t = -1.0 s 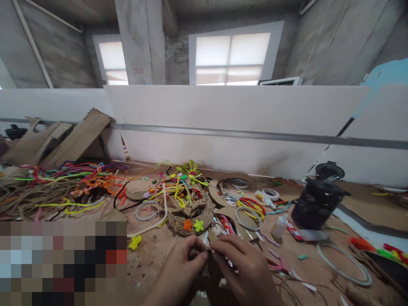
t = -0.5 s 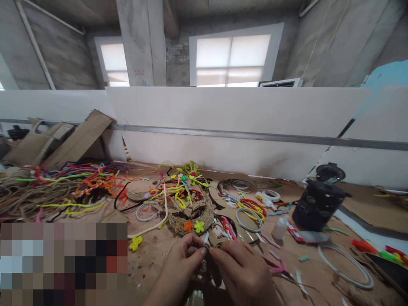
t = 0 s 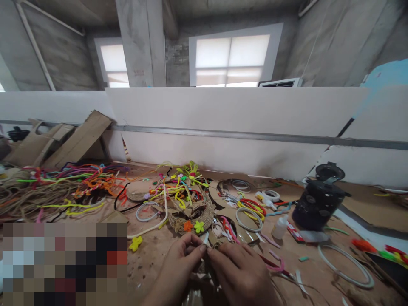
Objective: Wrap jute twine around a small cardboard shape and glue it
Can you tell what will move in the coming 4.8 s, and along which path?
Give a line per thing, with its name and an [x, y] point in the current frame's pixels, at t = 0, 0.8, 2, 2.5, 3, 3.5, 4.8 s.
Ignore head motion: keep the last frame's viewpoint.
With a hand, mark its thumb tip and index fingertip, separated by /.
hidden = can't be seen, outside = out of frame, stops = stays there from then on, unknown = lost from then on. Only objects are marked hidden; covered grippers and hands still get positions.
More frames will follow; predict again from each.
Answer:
left hand: [211, 244]/[202, 250] [213, 248]/[206, 253] [211, 253]/[206, 252] [214, 259]/[211, 257] [209, 267]/[214, 262] [214, 261]/[213, 259] [210, 249]/[203, 247]
right hand: [220, 257]/[209, 254] [212, 256]/[212, 248] [221, 246]/[223, 261] [222, 250]/[220, 258] [219, 255]/[218, 263] [218, 256]/[217, 263] [219, 259]/[210, 261]

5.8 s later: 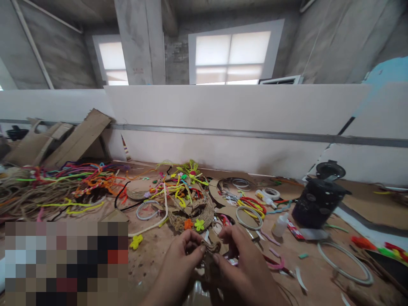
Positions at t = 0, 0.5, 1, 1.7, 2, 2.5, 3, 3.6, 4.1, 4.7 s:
left hand: [209, 246]/[203, 246] [216, 249]/[210, 250] [212, 240]/[209, 252] [216, 248]/[210, 252] [211, 240]/[207, 250] [211, 242]/[209, 251] [210, 241]/[202, 246] [207, 246]/[201, 250] [215, 250]/[208, 252] [208, 259]/[211, 262]
right hand: [221, 255]/[218, 242] [209, 255]/[215, 254] [213, 254]/[217, 251] [215, 248]/[218, 245] [218, 242]/[220, 239] [215, 246]/[218, 244] [209, 258]/[211, 242] [219, 251]/[220, 258] [219, 247]/[219, 255] [218, 253]/[217, 260]

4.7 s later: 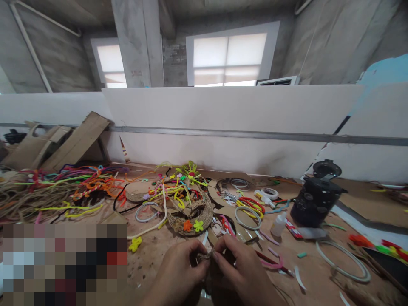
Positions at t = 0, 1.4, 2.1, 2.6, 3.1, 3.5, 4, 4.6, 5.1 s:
left hand: [207, 259]/[210, 263] [213, 251]/[205, 250] [211, 246]/[200, 247] [215, 251]/[204, 250] [213, 248]/[206, 253] [210, 242]/[204, 252] [216, 252]/[209, 256] [210, 244]/[207, 251] [211, 246]/[206, 254]
right hand: [217, 254]/[216, 260] [219, 257]/[209, 257] [218, 252]/[216, 257] [217, 256]/[212, 249] [216, 258]/[211, 250] [218, 256]/[212, 250] [213, 257]/[210, 247] [214, 254]/[217, 254] [211, 253]/[219, 256]

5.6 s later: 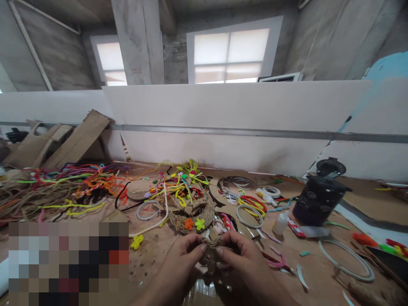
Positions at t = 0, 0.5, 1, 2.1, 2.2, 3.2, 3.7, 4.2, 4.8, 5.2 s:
small knotted jute twine piece: [212, 252] [211, 251] [210, 257] [211, 261] [211, 261] [209, 260] [209, 256] stops
left hand: [213, 246]/[209, 252] [213, 241]/[209, 251] [215, 246]/[208, 250] [214, 256]/[210, 258] [215, 257]/[211, 257] [215, 248]/[205, 251] [214, 247]/[206, 250] [215, 251]/[210, 252] [214, 250]/[211, 250] [212, 245]/[208, 249]
right hand: [214, 251]/[221, 253] [215, 251]/[221, 253] [219, 257]/[217, 255] [217, 252]/[214, 255] [218, 252]/[214, 254] [217, 253]/[211, 259] [221, 252]/[217, 246] unknown

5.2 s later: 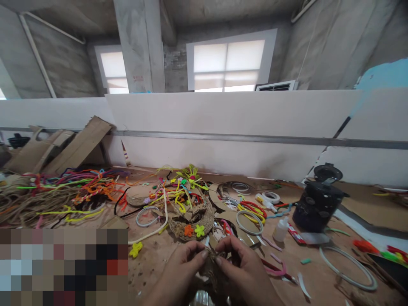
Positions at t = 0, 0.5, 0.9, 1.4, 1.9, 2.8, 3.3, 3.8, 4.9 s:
left hand: [212, 252]/[208, 256] [215, 252]/[210, 257] [218, 256]/[210, 256] [217, 256]/[210, 260] [216, 271]/[213, 266] [207, 269]/[210, 269] [218, 260]/[207, 261] [217, 260]/[206, 260] [213, 254]/[203, 256]
right hand: [215, 257]/[215, 256] [213, 258]/[215, 256] [215, 264]/[212, 248] [223, 260]/[221, 265] [219, 263]/[218, 269] [219, 260]/[216, 267] [217, 260]/[213, 269] [218, 261]/[213, 268] [217, 263]/[213, 252]

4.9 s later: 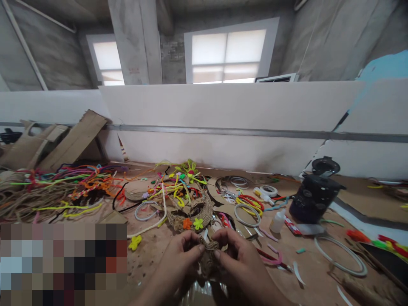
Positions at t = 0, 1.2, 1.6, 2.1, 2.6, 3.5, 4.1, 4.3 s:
left hand: [211, 246]/[201, 248] [212, 257]/[210, 258] [209, 257]/[209, 258] [214, 254]/[205, 252] [213, 253]/[205, 250] [208, 253]/[203, 248] [210, 247]/[203, 246] [210, 250]/[203, 246]
right hand: [215, 254]/[211, 244] [213, 259]/[207, 244] [216, 258]/[207, 241] [217, 252]/[211, 256] [218, 252]/[210, 258] [218, 258]/[207, 254] [218, 252]/[208, 257] [219, 253]/[208, 257]

